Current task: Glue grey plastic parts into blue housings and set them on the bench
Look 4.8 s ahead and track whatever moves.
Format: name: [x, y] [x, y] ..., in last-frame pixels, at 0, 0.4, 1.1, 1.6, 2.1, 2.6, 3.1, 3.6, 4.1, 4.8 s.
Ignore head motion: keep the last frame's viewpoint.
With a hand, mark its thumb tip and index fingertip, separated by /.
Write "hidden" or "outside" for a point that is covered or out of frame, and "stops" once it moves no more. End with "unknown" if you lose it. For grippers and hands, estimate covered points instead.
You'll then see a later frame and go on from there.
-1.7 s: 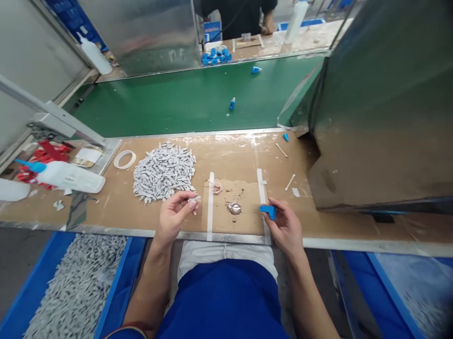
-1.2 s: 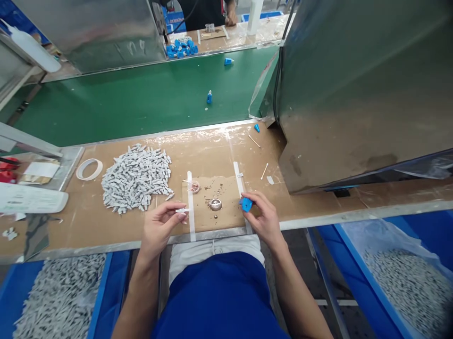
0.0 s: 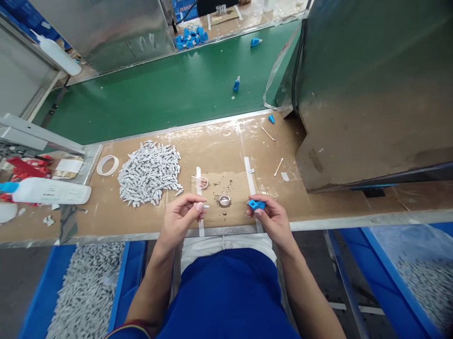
blue plastic housing: [257, 204] [254, 203] [249, 208] [244, 207] [245, 210] [246, 214] [243, 218] [243, 217] [240, 230] [242, 230]
small grey plastic part: [202, 206] [203, 202] [215, 200] [225, 199] [227, 202] [235, 212] [235, 216] [233, 218] [230, 229] [226, 231]
left hand: [205, 204]/[205, 203] [206, 205]/[207, 200] [214, 201]/[215, 200] [225, 198]/[223, 201] [227, 205]/[229, 202] [234, 215]/[239, 212] [232, 216]/[238, 218] [230, 218]/[237, 219] [223, 223]/[223, 232] [226, 233]/[217, 234]
right hand: [253, 209]/[248, 200] [251, 208]/[247, 197] [245, 210]/[246, 204] [245, 210]/[244, 201] [245, 212]/[245, 202] [245, 218]/[245, 207] [244, 222]/[240, 209] [242, 225]/[240, 208] [238, 236]/[234, 228] [234, 240]/[231, 229]

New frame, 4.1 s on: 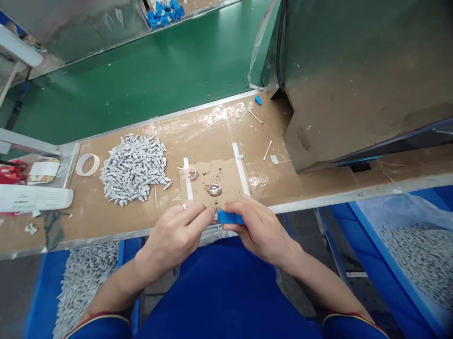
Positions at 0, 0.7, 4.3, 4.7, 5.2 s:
blue plastic housing: [230, 218] [236, 215] [185, 114] stops
blue plastic housing: hidden hidden [397, 220] [278, 174] [270, 180]
small grey plastic part: hidden hidden [162, 196] [168, 196] [172, 195]
blue plastic housing: hidden hidden [369, 217] [262, 171] [256, 169]
left hand: [208, 213]/[210, 221] [211, 222]/[204, 224] [160, 192]/[163, 191] [170, 191]/[171, 191] [174, 195]/[173, 190]
right hand: [223, 224]/[219, 216] [219, 229]/[216, 217] [336, 211]/[356, 197] [268, 172]/[275, 168] [259, 183]/[264, 173]

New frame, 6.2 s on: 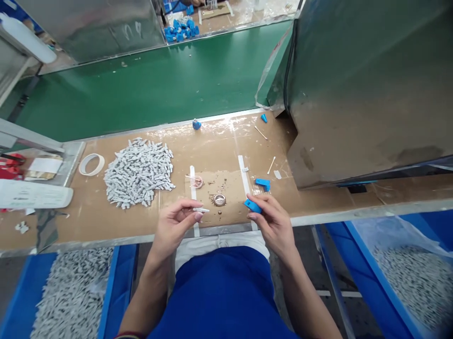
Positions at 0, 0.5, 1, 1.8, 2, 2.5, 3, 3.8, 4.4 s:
small grey plastic part: [201, 210] [204, 212] [200, 218] [202, 219] [199, 218] [201, 211] [208, 206] [223, 197] [226, 204]
left hand: [204, 212]/[202, 206] [205, 211]/[206, 209] [201, 214]/[202, 215] [203, 218]/[201, 218] [201, 220]/[198, 215] [205, 215]/[204, 209] [209, 207]/[211, 202] [224, 198]/[226, 199] [224, 205]/[228, 202]

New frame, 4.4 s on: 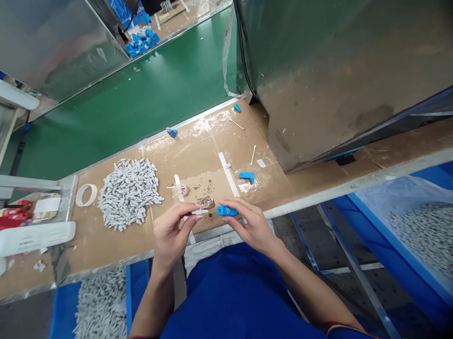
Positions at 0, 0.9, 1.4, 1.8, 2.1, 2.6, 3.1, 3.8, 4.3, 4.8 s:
blue plastic housing: [227, 211] [216, 227] [211, 229] [212, 236] [211, 236] [200, 232] [207, 243] [202, 262] [203, 287] [154, 155]
small grey plastic part: [200, 212] [202, 230] [195, 232] [197, 238] [198, 237] [188, 237] [203, 246] [199, 261] [175, 302] hidden
left hand: [199, 213]/[201, 209] [202, 229]/[204, 235] [194, 234]/[196, 232] [190, 237]/[190, 245] [190, 233]/[193, 249] [180, 237]/[183, 250] [196, 247]/[198, 261] [195, 267]/[197, 270] [189, 318]/[193, 291] [150, 158]/[152, 157]
right hand: [224, 217]/[216, 203] [211, 234]/[203, 223] [205, 238]/[199, 224] [204, 244]/[201, 235] [203, 242]/[199, 236] [195, 247]/[194, 229] [202, 227]/[202, 243] [198, 260]/[197, 265] [197, 307]/[190, 295] [240, 182]/[240, 174]

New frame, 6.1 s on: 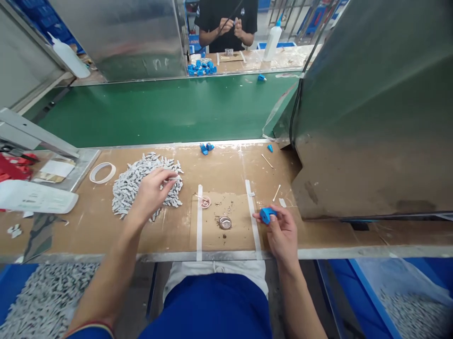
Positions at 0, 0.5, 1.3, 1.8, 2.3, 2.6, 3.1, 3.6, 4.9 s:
blue plastic housing: [268, 216] [259, 219] [259, 220] [261, 223] [260, 223] [260, 223] [251, 229] [249, 233] [245, 238]
small grey plastic part: [172, 179] [205, 219] [214, 221] [218, 223] [228, 221] [229, 221] [235, 221] [240, 229] [232, 240]
left hand: [176, 180]/[177, 180] [203, 221]/[204, 218] [216, 224]/[214, 222] [218, 223]/[220, 222] [229, 220]/[230, 224] [231, 220]/[229, 224] [238, 220]/[235, 220] [241, 229]/[242, 229] [233, 242]/[224, 249]
right hand: [270, 215]/[270, 209] [258, 225]/[257, 213] [257, 222]/[253, 213] [257, 226]/[256, 215] [257, 226]/[255, 218] [259, 227]/[256, 218] [249, 234]/[249, 222] [247, 238]/[247, 227] [247, 245]/[239, 232]

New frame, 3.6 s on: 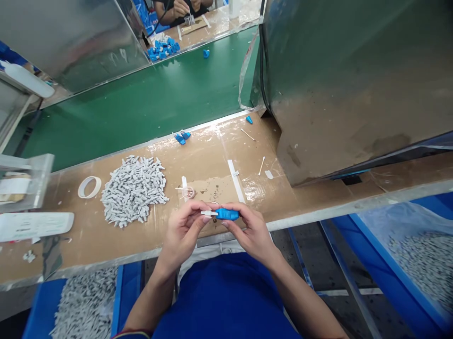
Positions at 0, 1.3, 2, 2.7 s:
blue plastic housing: [227, 215] [215, 222] [227, 244] [229, 242]
small grey plastic part: [209, 214] [203, 226] [216, 242] [217, 242]
left hand: [211, 214]/[211, 214] [201, 229]/[199, 236] [208, 240]/[209, 257] [216, 246]/[209, 248]
right hand: [222, 220]/[220, 210] [214, 229]/[210, 217] [224, 251]/[222, 239] [238, 228]/[227, 239]

